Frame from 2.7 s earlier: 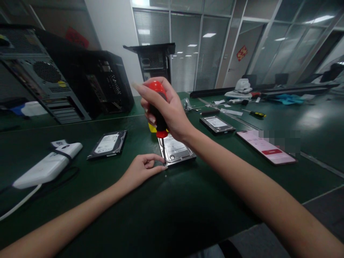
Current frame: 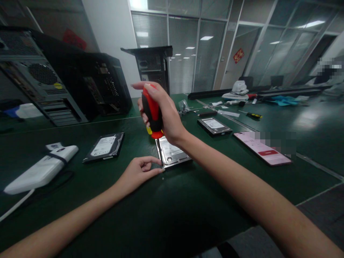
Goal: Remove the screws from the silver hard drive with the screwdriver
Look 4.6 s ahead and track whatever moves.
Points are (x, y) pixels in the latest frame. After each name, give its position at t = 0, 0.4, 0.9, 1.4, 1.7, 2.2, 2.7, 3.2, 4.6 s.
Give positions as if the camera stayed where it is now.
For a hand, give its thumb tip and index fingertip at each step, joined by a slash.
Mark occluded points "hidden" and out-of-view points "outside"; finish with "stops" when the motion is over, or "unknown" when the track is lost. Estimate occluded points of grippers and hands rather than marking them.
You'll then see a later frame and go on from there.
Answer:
right hand: (148, 85)/(134, 89) (135, 95)/(146, 94) (149, 80)/(131, 90) (136, 84)/(145, 97) (132, 87)/(143, 99) (153, 75)/(136, 95) (142, 82)/(140, 95) (138, 82)/(143, 91) (135, 88)/(143, 93)

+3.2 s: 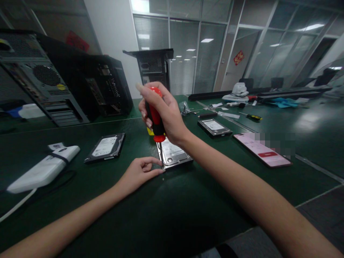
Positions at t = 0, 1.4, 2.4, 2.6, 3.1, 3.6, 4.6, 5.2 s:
right hand: (142, 85)/(146, 93) (139, 91)/(146, 95) (155, 83)/(139, 99) (153, 86)/(134, 100) (157, 82)/(133, 100) (152, 83)/(130, 99) (142, 86)/(151, 100) (149, 86)/(133, 101)

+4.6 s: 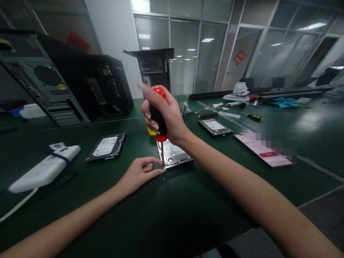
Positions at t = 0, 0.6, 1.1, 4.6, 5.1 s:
right hand: (142, 86)/(151, 100) (150, 86)/(133, 101) (135, 100)/(147, 99) (146, 90)/(145, 100) (152, 93)/(147, 100)

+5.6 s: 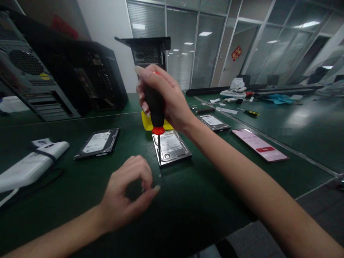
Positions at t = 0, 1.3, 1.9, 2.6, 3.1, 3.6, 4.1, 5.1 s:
red and black screwdriver: (157, 116) (163, 112) (156, 112) (151, 111) (156, 112) stops
left hand: (160, 176)/(148, 186) (167, 158)/(166, 152) (166, 160)/(163, 157) stops
right hand: (134, 65)/(143, 86) (162, 91)/(143, 89) (142, 92)/(134, 93) (130, 82)/(136, 97) (146, 85)/(137, 91) (147, 77)/(138, 85) (142, 88)/(139, 98) (143, 85)/(135, 93)

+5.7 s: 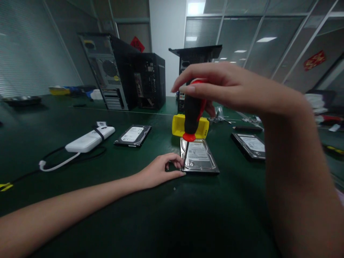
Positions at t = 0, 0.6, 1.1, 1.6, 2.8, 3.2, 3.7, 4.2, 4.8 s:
right hand: (186, 93)/(175, 97) (182, 94)/(180, 104) (186, 89)/(174, 94) (185, 84)/(188, 101) (183, 86)/(179, 96) (178, 87)/(183, 101) (179, 94)/(186, 105) (178, 90)/(176, 98) (180, 94)/(187, 101)

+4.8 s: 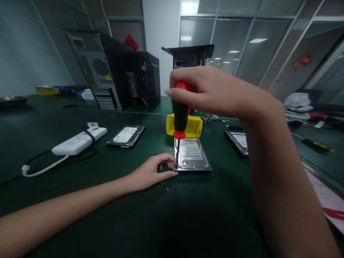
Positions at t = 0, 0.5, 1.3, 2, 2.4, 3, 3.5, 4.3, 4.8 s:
right hand: (166, 93)/(176, 101) (180, 85)/(177, 106) (172, 81)/(171, 105) (170, 87)/(160, 102) (170, 84)/(161, 103) (165, 93)/(165, 107) (162, 90)/(162, 104) (164, 85)/(155, 91) (162, 88)/(162, 104)

